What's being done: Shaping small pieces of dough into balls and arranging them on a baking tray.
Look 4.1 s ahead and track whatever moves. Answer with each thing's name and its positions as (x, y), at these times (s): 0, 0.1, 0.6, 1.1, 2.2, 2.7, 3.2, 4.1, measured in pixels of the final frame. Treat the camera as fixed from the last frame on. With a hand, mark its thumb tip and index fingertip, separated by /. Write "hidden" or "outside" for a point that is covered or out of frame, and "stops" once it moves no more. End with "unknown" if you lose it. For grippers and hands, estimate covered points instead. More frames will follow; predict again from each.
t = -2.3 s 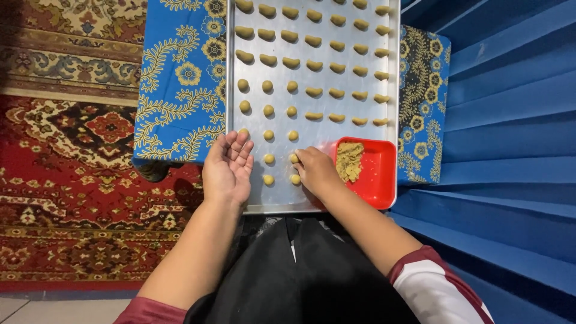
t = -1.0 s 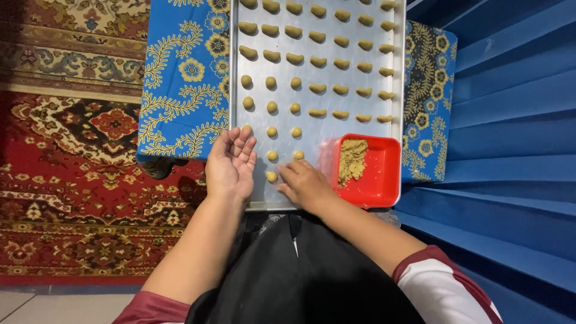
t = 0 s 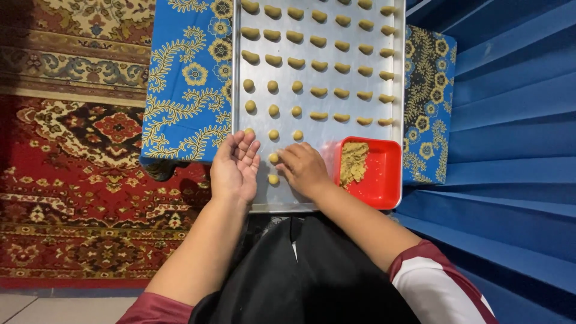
right hand: (277, 165)/(279, 154) (273, 169)/(273, 152) (274, 166)/(275, 153) (294, 150)/(274, 133) (298, 156)/(284, 148) (290, 167)/(280, 163) (302, 172)/(296, 161) (296, 164)/(301, 153)

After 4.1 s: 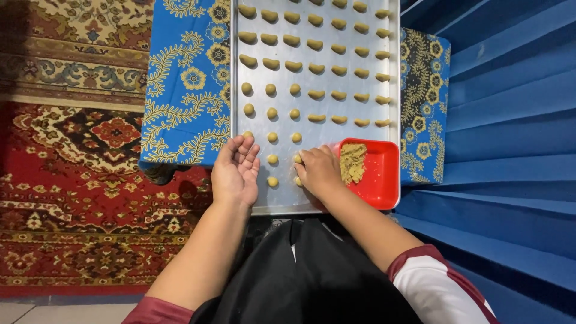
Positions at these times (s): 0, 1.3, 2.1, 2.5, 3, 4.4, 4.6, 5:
left hand: (232, 140)/(241, 140) (236, 141)/(244, 141) (244, 145)/(253, 145) (243, 145)/(252, 144) (241, 145)/(247, 143) (351, 199)/(348, 186) stops
right hand: (296, 167)/(300, 156) (305, 190)/(311, 180) (350, 177)/(350, 169) (359, 175)/(359, 166) (351, 178)/(350, 175) (364, 179)/(362, 182) (360, 178)/(361, 175) (357, 176)/(357, 172)

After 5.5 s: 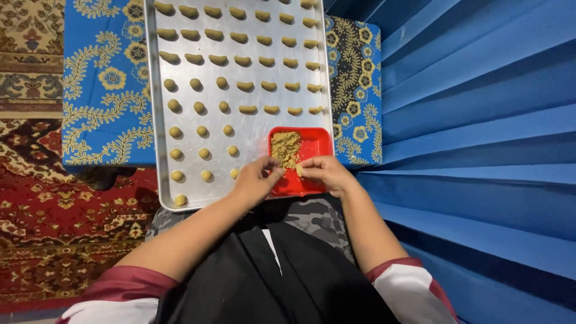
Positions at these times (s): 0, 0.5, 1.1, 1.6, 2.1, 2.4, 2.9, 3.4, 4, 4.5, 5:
left hand: (281, 171)/(279, 164) (292, 144)/(312, 157) (260, 134)/(297, 134) (265, 202)/(294, 133) (261, 129)/(297, 136) (266, 139)/(313, 158) (267, 144)/(297, 167) (279, 167)/(277, 158) (276, 176)/(275, 160) stops
right hand: (301, 172)/(299, 165) (284, 180)/(287, 180) (271, 188)/(287, 144) (271, 188)/(294, 139) (254, 195)/(286, 140) (254, 196)/(280, 140) (289, 185)/(282, 184) (302, 163)/(296, 155) (300, 165)/(301, 157) (303, 162)/(296, 159) (305, 168)/(303, 161)

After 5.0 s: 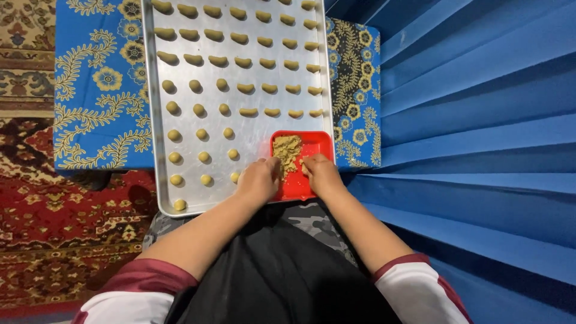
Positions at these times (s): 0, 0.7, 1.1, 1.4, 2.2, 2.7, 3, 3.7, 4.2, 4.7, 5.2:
small piece of yellow dough: (304, 167) (303, 165) (303, 163) (303, 161) (302, 160) (302, 154) (304, 168) stops
left hand: (277, 181)/(278, 165) (277, 180)/(277, 159) (277, 182)/(276, 158) (277, 181)/(276, 158) (277, 179)/(277, 158) (277, 180)/(277, 157) (278, 180)/(277, 158) (275, 181)/(274, 152) stops
right hand: (305, 171)/(303, 164) (306, 176)/(304, 156) (306, 162)/(303, 158) (306, 163)/(304, 151) (306, 170)/(307, 153) (305, 157)/(302, 153) (310, 171)/(307, 166) (305, 173)/(304, 160) (307, 156)/(305, 153) (308, 171)/(306, 171) (310, 169)/(306, 154)

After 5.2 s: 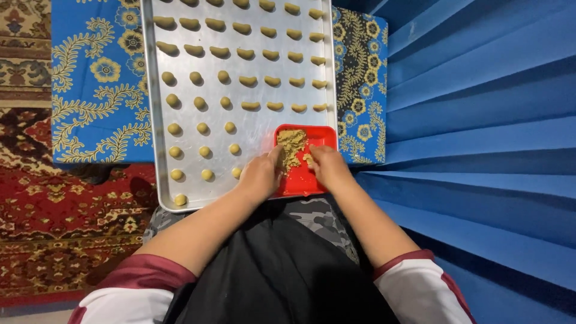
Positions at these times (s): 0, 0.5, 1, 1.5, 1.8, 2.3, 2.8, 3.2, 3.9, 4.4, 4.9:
small piece of yellow dough: (309, 160) (307, 159) (277, 182) hidden hidden hidden hidden hidden hidden hidden hidden
left hand: (280, 176)/(279, 148) (291, 164)/(278, 132) (272, 146)/(305, 156) (245, 140)/(296, 146) (264, 132)/(306, 139) (288, 147)/(311, 140) (252, 141)/(283, 136) (203, 146)/(276, 153) (162, 141)/(229, 167) (184, 147)/(237, 138) (165, 164)/(207, 128)
right hand: (312, 165)/(309, 149) (309, 161)/(306, 152) (277, 189)/(274, 192) (257, 236)/(262, 160) (254, 235)/(266, 161) (273, 166)/(301, 125) (245, 206)/(265, 152) (232, 181)/(237, 134) (221, 189)/(225, 127) (177, 193)/(200, 129) (179, 249)/(180, 172)

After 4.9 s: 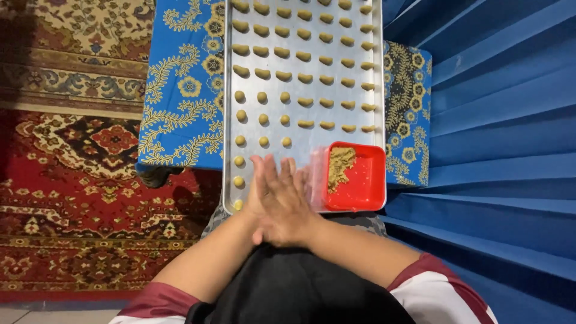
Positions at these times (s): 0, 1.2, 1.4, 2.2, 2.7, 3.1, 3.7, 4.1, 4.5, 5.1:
left hand: (252, 165)/(284, 137) (254, 152)/(316, 160) (253, 145)/(311, 152) (253, 145)/(288, 138) (261, 145)/(321, 154) (259, 150)/(319, 159) (244, 149)/(305, 159) (260, 140)/(321, 149) (248, 151)/(305, 165) (247, 151)/(293, 158)
right hand: (251, 246)/(259, 174) (275, 186)/(283, 146) (259, 197)/(275, 141) (251, 212)/(271, 153) (267, 179)/(297, 129) (276, 176)/(295, 129) (285, 171)/(296, 121) (265, 183)/(288, 128) (280, 184)/(280, 142) (284, 192)/(279, 183)

